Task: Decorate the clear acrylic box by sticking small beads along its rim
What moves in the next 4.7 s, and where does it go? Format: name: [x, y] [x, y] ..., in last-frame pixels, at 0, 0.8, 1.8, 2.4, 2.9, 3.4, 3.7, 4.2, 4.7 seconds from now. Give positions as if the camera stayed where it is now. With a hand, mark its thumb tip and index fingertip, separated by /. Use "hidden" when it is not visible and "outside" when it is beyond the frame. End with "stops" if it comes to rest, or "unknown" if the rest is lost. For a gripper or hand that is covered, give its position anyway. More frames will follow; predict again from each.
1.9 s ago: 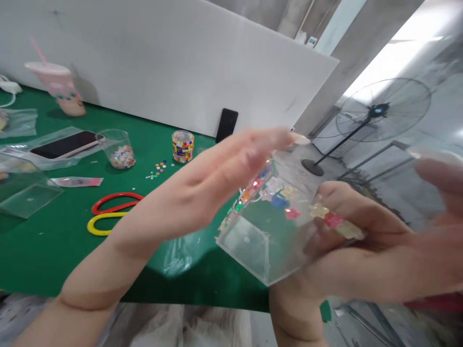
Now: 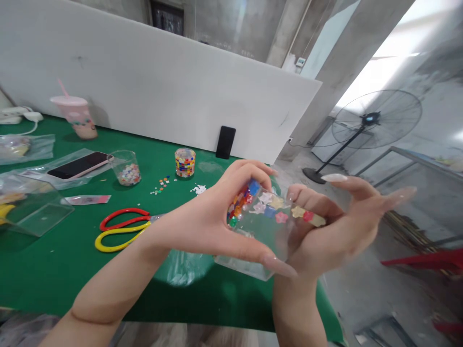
clear acrylic box with beads: [259, 229] [240, 229] [234, 234] stops
left hand: [288, 272]/[273, 203] [251, 229]/[243, 205] [248, 234]/[243, 210] [248, 231]/[243, 208] [248, 233]/[245, 207] [247, 234]/[245, 210] [249, 235]/[244, 210] stops
right hand: [381, 190]/[330, 189] [269, 214]/[260, 202] [264, 220]/[259, 210] [266, 220]/[257, 210] [271, 220]/[259, 212] [266, 222]/[255, 213] [270, 223]/[258, 214] [265, 224]/[255, 212] [269, 222]/[257, 212]

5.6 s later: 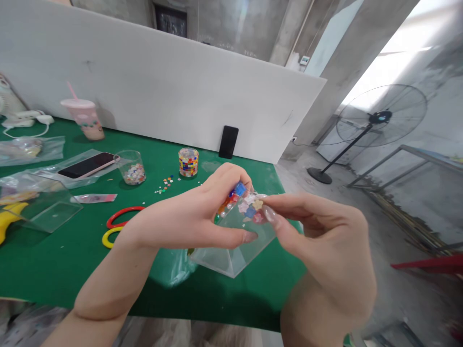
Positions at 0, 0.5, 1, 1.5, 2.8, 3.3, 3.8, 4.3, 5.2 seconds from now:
clear acrylic box with beads: [234, 230] [234, 230] [234, 231] [232, 232] [231, 229] [229, 229] [228, 228] [226, 230] [224, 226]
left hand: [250, 231]/[247, 204] [248, 232]/[247, 204] [249, 232]/[248, 203] [249, 233]/[247, 203] [249, 230]/[244, 201] [248, 229]/[244, 199] [247, 228]/[243, 199] stops

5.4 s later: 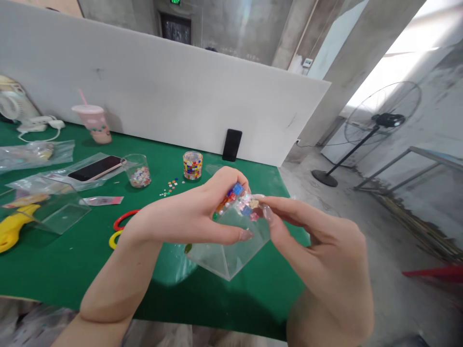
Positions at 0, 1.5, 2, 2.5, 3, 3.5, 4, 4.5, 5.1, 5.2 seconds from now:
clear acrylic box with beads: [229, 232] [227, 232] [225, 234] [225, 234] [225, 233] [225, 229] [224, 229] [220, 227] [218, 222] [218, 221]
left hand: [248, 233]/[244, 203] [246, 232]/[240, 205] [244, 235]/[241, 206] [244, 236]/[241, 208] [244, 232]/[241, 203] [242, 228]/[239, 205] [232, 229]/[234, 212] [229, 226]/[232, 209] [233, 219]/[229, 201] [232, 216]/[228, 200]
right hand: [268, 215]/[255, 207] [270, 218]/[254, 208] [269, 225]/[252, 209] [270, 222]/[254, 211] [270, 216]/[254, 208] [267, 217]/[256, 210] [263, 219]/[253, 216] [259, 219]/[247, 219] [258, 206]/[247, 210] [257, 204]/[247, 208]

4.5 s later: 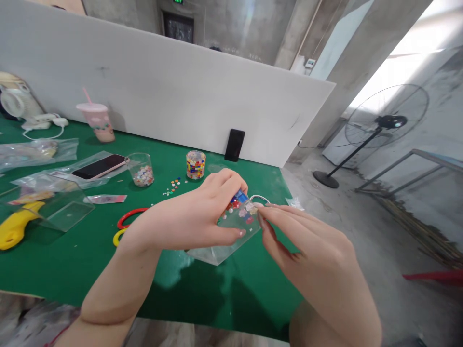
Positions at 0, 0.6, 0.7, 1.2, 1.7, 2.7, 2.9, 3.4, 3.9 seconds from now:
clear acrylic box with beads: [228, 227] [226, 223] [227, 221] [224, 213] [229, 222] [226, 219] [226, 218] [226, 220] [225, 223]
left hand: [236, 226]/[240, 210] [241, 219]/[237, 202] [240, 217]/[236, 200] [242, 206]/[231, 187] [247, 218]/[239, 197] [246, 212]/[236, 193] [245, 212]/[235, 192] [242, 218]/[236, 198] [242, 222]/[236, 201]
right hand: [268, 220]/[256, 220] [267, 207]/[256, 210] [266, 205]/[256, 209] [285, 207]/[269, 204] [269, 208]/[257, 199] [265, 204]/[256, 198] [268, 202]/[261, 190] [273, 208]/[255, 199] [270, 210]/[254, 202]

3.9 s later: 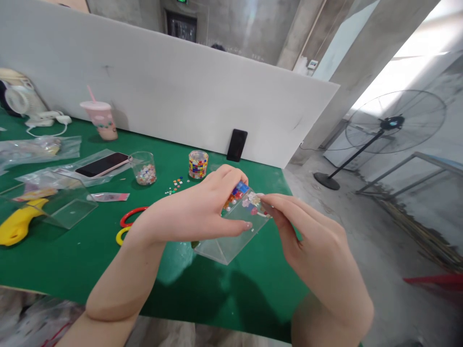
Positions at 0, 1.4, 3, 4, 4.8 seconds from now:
clear acrylic box with beads: [229, 223] [229, 214] [226, 232] stops
left hand: [247, 222]/[240, 201] [248, 206]/[235, 192] [233, 214]/[233, 211] stops
right hand: [275, 210]/[259, 203] [265, 197]/[254, 190] [285, 307]/[264, 297] [265, 323]/[255, 342] [275, 310]/[247, 317]

